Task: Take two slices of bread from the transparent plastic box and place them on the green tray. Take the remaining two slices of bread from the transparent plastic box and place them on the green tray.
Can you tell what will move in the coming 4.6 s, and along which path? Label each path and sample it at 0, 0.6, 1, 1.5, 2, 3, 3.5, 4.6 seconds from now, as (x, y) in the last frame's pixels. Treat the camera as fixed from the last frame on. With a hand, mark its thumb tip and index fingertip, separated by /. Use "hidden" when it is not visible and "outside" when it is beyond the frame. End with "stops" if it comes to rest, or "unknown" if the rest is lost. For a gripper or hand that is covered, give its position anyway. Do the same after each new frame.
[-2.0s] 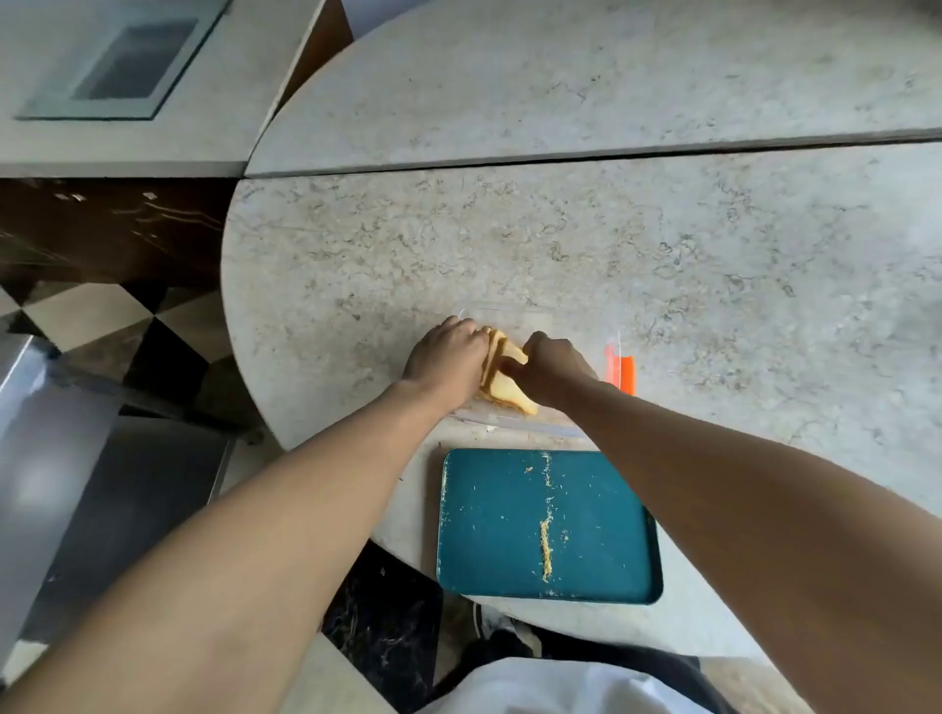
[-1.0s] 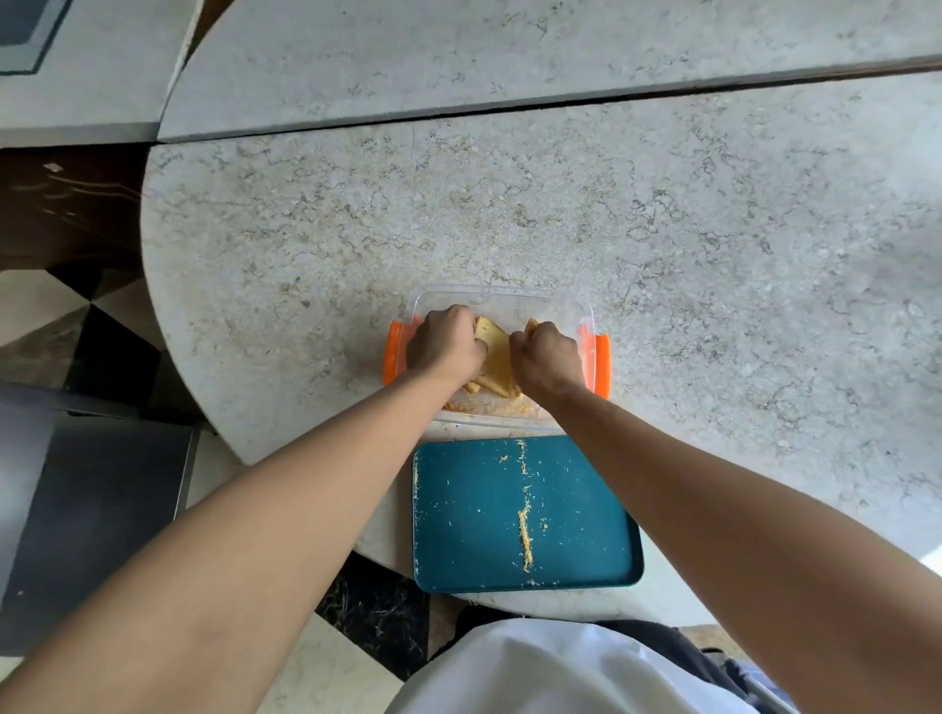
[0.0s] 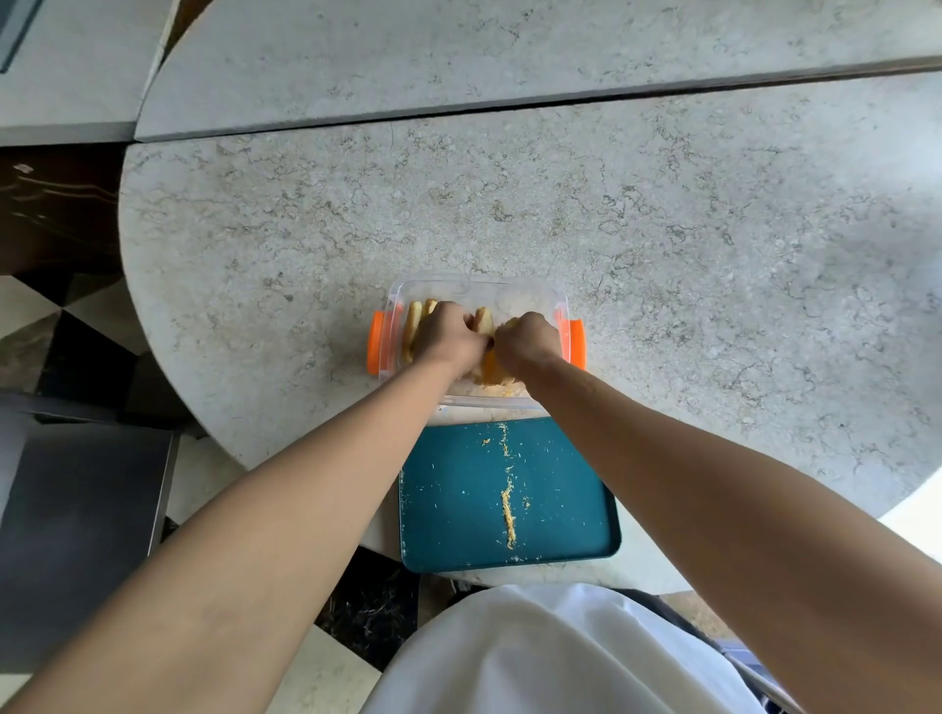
slice of white bread: (499, 358) (551, 377) (578, 473) (551, 453) stops
slice of white bread: (480, 342) (419, 397) (441, 494) (460, 465) (458, 468) stops
slice of white bread: (431, 324) (431, 324) (431, 324) (431, 324) (431, 324) (431, 324) (443, 334) (491, 332)
slice of white bread: (414, 328) (414, 328) (414, 328) (414, 328) (414, 328) (414, 328) (418, 334) (455, 332)
left hand: (487, 328)/(479, 344) (398, 407)/(399, 381) (427, 499)/(429, 477) (448, 468)/(440, 457) (454, 496)/(449, 449) (471, 457)/(479, 434) (413, 347)/(434, 330) (463, 334)/(453, 296)
right hand: (509, 334)/(502, 349) (569, 368)/(563, 355) (585, 474)/(587, 455) (561, 455)/(580, 419) (561, 499)/(550, 452) (507, 463)/(494, 439) (429, 329)/(461, 323) (500, 322)/(504, 322)

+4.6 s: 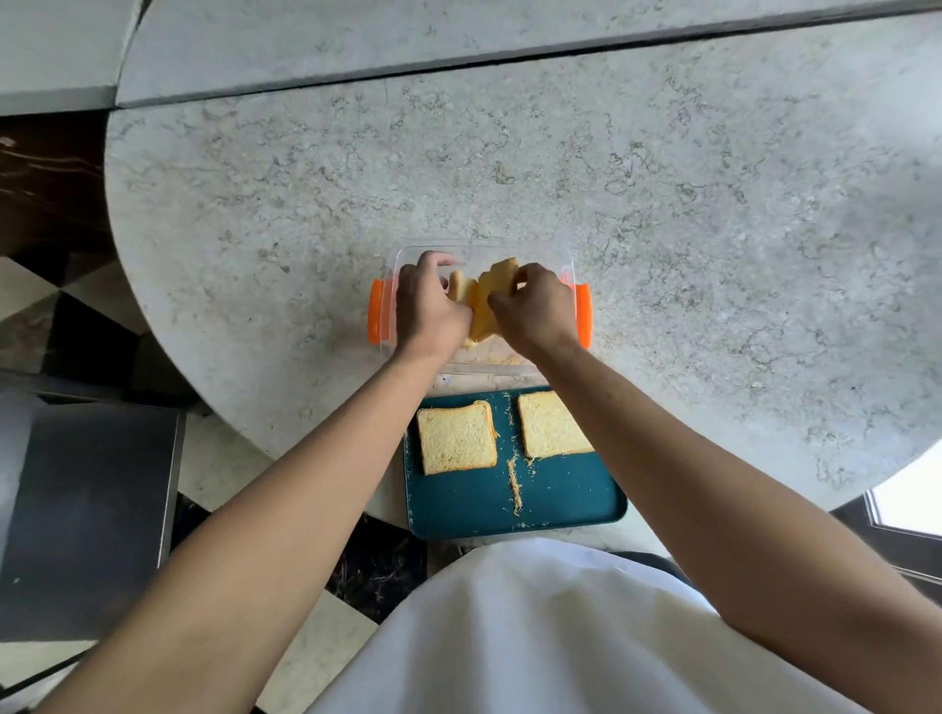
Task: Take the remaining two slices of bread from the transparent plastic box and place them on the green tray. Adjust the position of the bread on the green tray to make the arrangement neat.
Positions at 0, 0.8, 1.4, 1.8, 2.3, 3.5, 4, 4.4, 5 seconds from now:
slice of white bread: (493, 299) (564, 475) (568, 480) stops
slice of white bread: (456, 300) (466, 506) (464, 501) (464, 501) (464, 501) (456, 498) (449, 503) stops
left hand: (465, 301)/(453, 262) (444, 505)/(428, 467) (431, 504)/(411, 473) (424, 471)/(408, 441) (433, 450)/(414, 424) (423, 506)/(432, 478) (418, 518)/(434, 479) (426, 493)/(444, 437) (461, 485)/(480, 441)
right hand: (503, 288)/(507, 288) (589, 478)/(579, 472) (590, 481)/(608, 442) (513, 464)/(512, 430) (478, 444)/(493, 410) (489, 492)/(492, 482) (484, 498)/(493, 501) (459, 458)/(480, 429) (516, 459)/(528, 427)

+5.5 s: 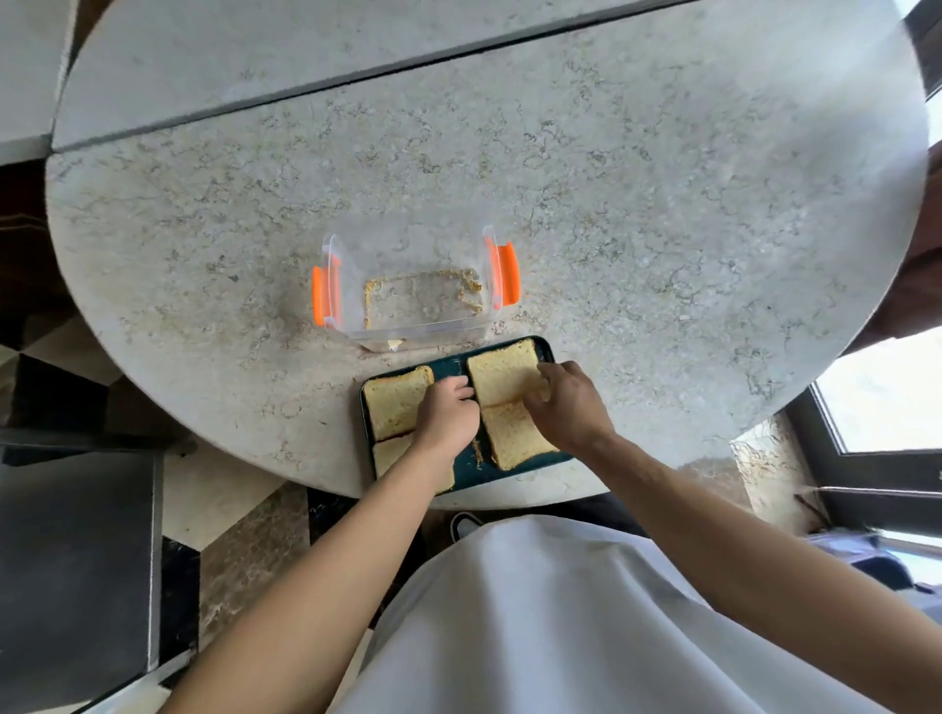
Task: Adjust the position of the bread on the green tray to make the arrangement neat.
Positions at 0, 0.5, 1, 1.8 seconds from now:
left hand: (463, 410)/(460, 379) (475, 400)/(471, 374) (490, 436)/(488, 411) (493, 434)/(489, 414)
right hand: (533, 391)/(543, 368) (552, 398)/(554, 369) (554, 413)/(554, 399) (559, 434)/(558, 407)

